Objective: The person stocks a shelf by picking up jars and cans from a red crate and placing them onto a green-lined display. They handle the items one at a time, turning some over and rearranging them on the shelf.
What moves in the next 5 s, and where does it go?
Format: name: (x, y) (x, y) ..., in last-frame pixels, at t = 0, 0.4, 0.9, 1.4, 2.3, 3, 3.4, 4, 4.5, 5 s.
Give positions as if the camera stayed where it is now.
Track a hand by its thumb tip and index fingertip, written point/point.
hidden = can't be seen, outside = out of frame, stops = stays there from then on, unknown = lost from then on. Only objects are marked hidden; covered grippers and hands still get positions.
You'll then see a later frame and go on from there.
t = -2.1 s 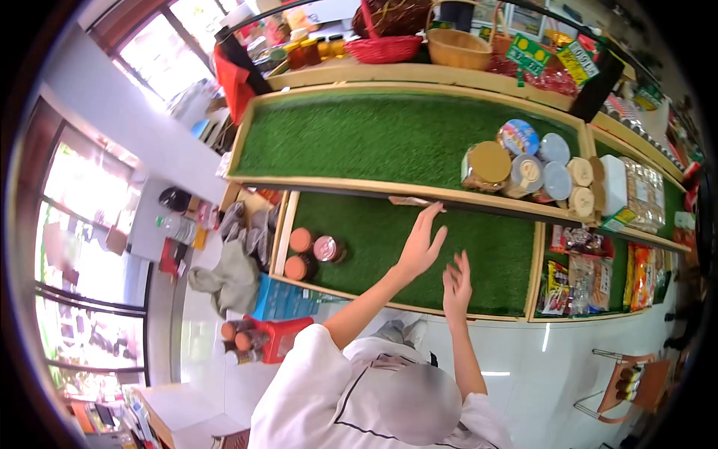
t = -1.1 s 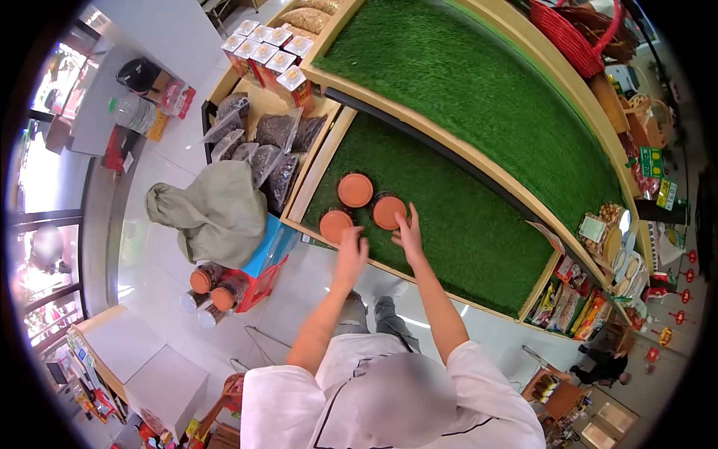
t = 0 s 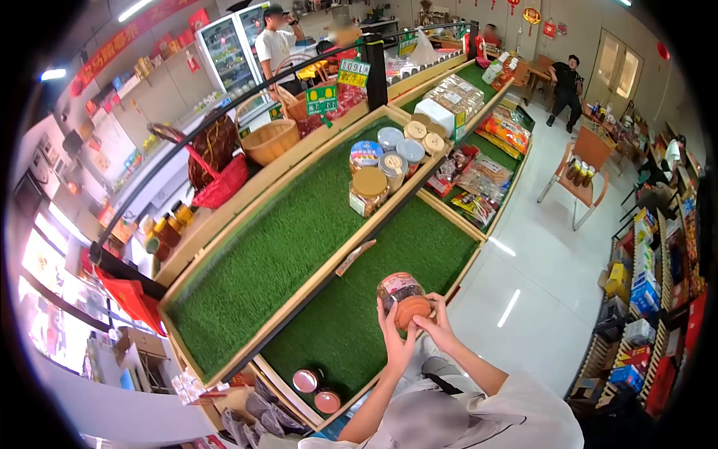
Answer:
orange-lidded jar with reddish contents: (404, 300) (343, 230) (322, 186) (335, 170) (331, 174) (333, 173) stops
orange-lidded jar with dark contents: (329, 400) (329, 400) (329, 400) (329, 400) (329, 400) (329, 400) (329, 400) (329, 400) (325, 400) (357, 374)
left hand: (414, 322)/(393, 303) (357, 246)/(325, 233) (328, 183)/(310, 177) (336, 167)/(323, 160) (332, 174)/(319, 167) (342, 242)/(331, 231) (344, 348)/(329, 344) (337, 409)/(328, 410) (324, 403)/(315, 406) (363, 380)/(348, 382)
right hand: (414, 318)/(425, 296) (367, 242)/(363, 211) (336, 183)/(335, 161) (344, 178)/(345, 157) (347, 179)/(343, 163) (346, 180)/(345, 162) (345, 174)/(346, 155) (323, 371)/(320, 365) (326, 398)/(324, 387) (363, 373)/(362, 361)

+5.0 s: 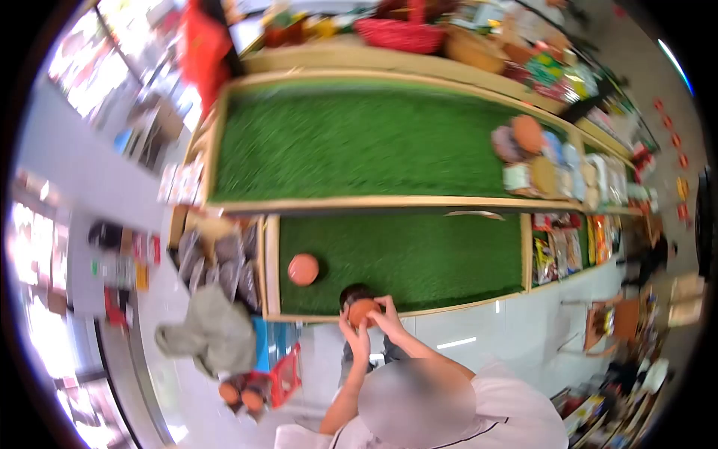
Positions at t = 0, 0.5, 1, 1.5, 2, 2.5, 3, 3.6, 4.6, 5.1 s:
orange-lidded jar with dark contents: (360, 306) (510, 232) (508, 174) (508, 168) stops
orange-lidded jar with dark contents: (304, 269) (304, 269) (304, 269) (304, 269) (304, 269) (304, 269) (304, 268) (395, 270) (476, 125) (486, 119)
left hand: (363, 318)/(346, 308) (513, 268)/(493, 238) (519, 183)/(508, 154) (515, 183)/(504, 153) (425, 248)/(418, 223) (302, 316)/(291, 308) (301, 272)/(288, 265) (403, 298)/(376, 281) (489, 125)/(473, 116) (498, 116)/(488, 102)
right hand: (368, 312)/(375, 300) (522, 259)/(542, 234) (516, 207)/(539, 179) (503, 222)/(531, 190) (430, 271)/(450, 239) (331, 309)/(333, 299) (306, 268)/(314, 254) (415, 297)/(424, 265) (503, 145)/(524, 129) (503, 148)/(521, 130)

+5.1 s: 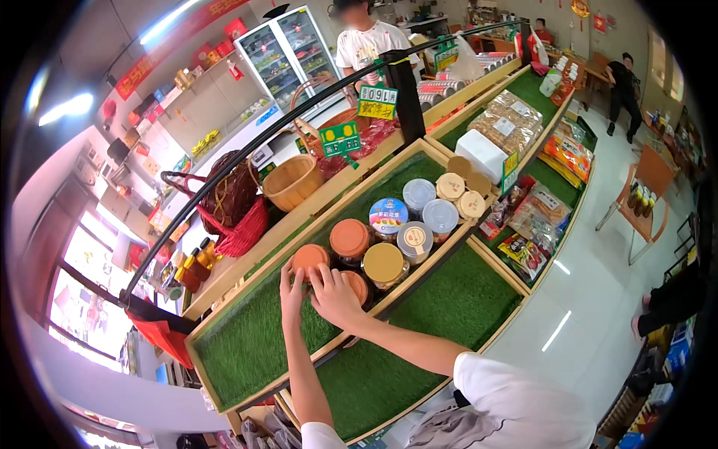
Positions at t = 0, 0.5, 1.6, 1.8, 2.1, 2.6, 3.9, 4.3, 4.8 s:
left hand: (300, 270)/(294, 260) (281, 285)/(266, 273) outside outside outside (495, 383)/(492, 379) outside outside outside
right hand: (317, 295)/(315, 270) (317, 295)/(315, 272) (320, 298)/(317, 273) (320, 298)/(319, 274) (317, 305)/(315, 284) (501, 376)/(497, 366) outside outside outside

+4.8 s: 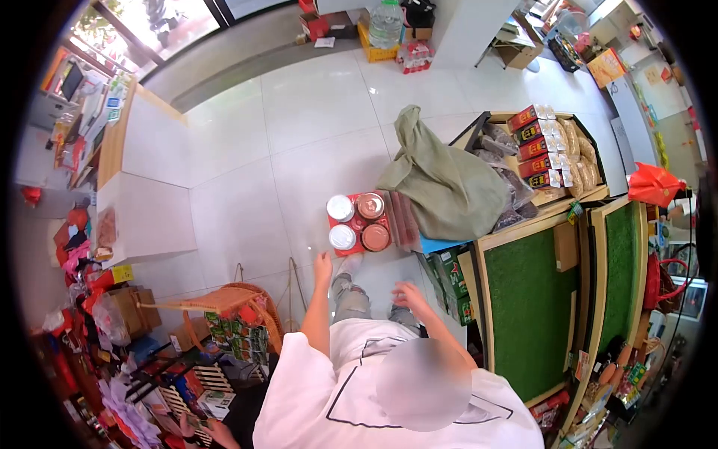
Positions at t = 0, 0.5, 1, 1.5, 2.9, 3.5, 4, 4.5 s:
silver-lidded can with yellowish label: (342, 237) (342, 236) (356, 250) (464, 365) (612, 360) stops
left hand: (328, 252)/(327, 251) (330, 233)/(333, 231) (356, 270)/(344, 267) (460, 363)/(458, 348) (619, 361)/(620, 353) (615, 353)/(614, 343) (528, 337)/(533, 322) (345, 236)/(342, 233)
right hand: (399, 285)/(396, 284) (336, 238)/(352, 229) (355, 288)/(368, 272) (445, 377)/(465, 373) (613, 362)/(609, 358) (603, 364)/(600, 362) (548, 334)/(548, 328) (397, 256)/(396, 248)

